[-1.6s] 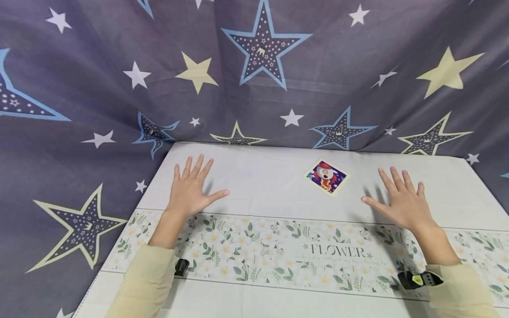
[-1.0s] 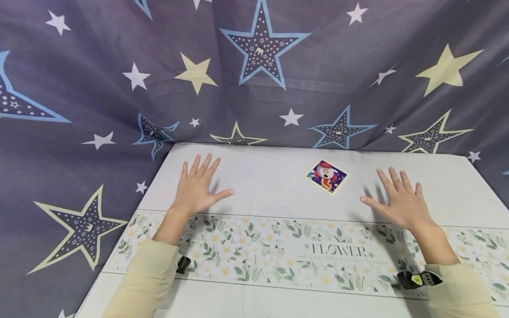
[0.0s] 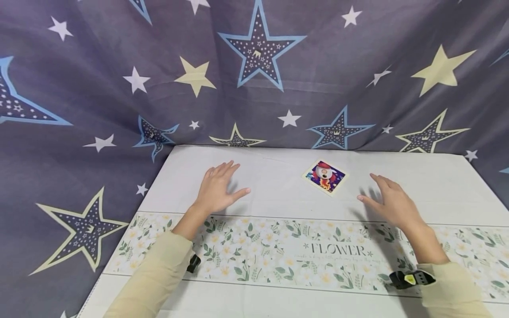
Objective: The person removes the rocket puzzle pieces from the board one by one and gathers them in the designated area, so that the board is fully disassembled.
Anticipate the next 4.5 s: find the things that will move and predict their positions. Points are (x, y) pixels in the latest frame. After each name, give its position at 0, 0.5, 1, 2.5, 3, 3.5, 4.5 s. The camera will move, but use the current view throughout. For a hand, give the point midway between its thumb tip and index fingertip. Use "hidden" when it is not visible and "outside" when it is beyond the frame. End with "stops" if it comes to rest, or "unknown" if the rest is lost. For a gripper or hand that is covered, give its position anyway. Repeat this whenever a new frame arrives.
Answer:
square wooden puzzle board: (325, 177) (325, 177) (325, 177) (323, 179) (312, 182) (300, 188) (292, 206)
red and purple puzzle piece: (322, 166) (322, 166) (322, 166) (318, 168) (306, 171) (293, 178) (282, 195)
white and purple puzzle piece: (330, 170) (330, 170) (330, 170) (327, 172) (315, 175) (302, 180) (292, 197)
dark purple corner puzzle piece: (339, 176) (339, 176) (339, 176) (334, 175) (324, 177) (312, 180) (303, 195)
left hand: (239, 176) (252, 176) (275, 176) (311, 177) (299, 183) (288, 192) (281, 212)
right hand: (359, 184) (348, 187) (335, 189) (322, 184) (313, 188) (305, 194) (298, 211)

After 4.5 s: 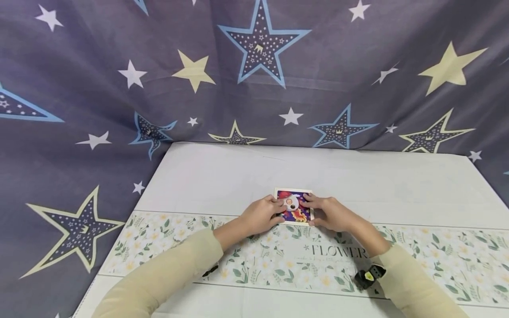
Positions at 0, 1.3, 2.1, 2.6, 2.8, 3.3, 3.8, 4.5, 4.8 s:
left hand: (281, 213) (280, 223) (277, 206) stops
right hand: (299, 212) (300, 222) (286, 221) stops

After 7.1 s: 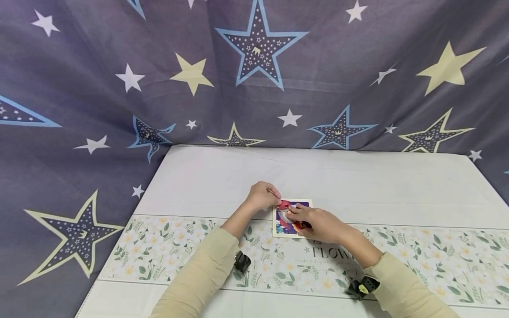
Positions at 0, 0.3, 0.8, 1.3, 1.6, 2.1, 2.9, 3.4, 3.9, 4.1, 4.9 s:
red and purple puzzle piece: (283, 204) (283, 204) (285, 205) (283, 203) (277, 203) (260, 203) (237, 198) (231, 198) (220, 200) stops
left hand: (274, 200) (276, 201) (279, 201) (275, 198) (269, 198) (253, 198) (229, 193) (222, 193) (213, 195) stops

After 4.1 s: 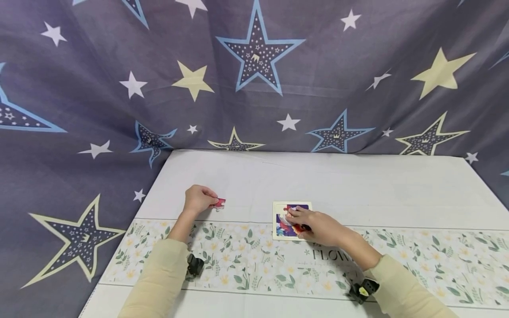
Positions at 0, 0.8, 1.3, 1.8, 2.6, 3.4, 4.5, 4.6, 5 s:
white and purple puzzle piece: (292, 208) (292, 208) (292, 208) (292, 208) (292, 208) (291, 209) (291, 208) (289, 208) (279, 207)
left hand: (212, 198) (212, 198) (229, 189) (258, 191) (282, 207) (279, 202) (282, 202) (280, 203) (271, 202)

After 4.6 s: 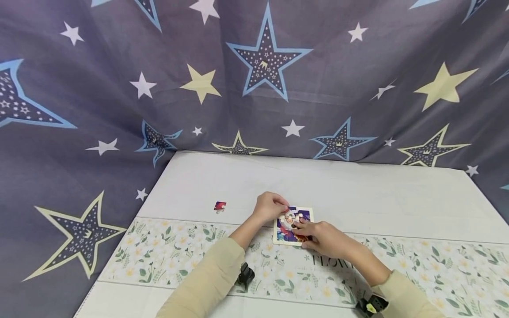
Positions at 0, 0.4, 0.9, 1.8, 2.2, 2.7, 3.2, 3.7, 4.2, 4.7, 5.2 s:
white and purple puzzle piece: (291, 212) (281, 211) (267, 209) (240, 207) stops
left hand: (282, 207) (273, 206) (258, 203) (233, 201) (232, 203) (233, 202) (250, 205) (279, 213) (294, 214) (295, 215) (295, 210)

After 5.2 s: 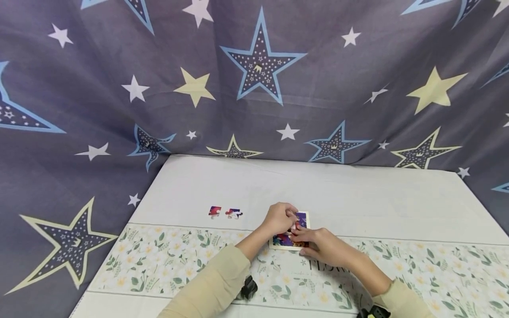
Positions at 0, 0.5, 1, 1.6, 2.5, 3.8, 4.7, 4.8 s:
dark purple corner puzzle piece: (301, 218) (302, 218) (302, 218) (283, 212) (257, 212) (258, 214) (254, 210) (254, 210)
left hand: (291, 213) (294, 213) (294, 212) (276, 206) (251, 205) (253, 206) (272, 227) (273, 227)

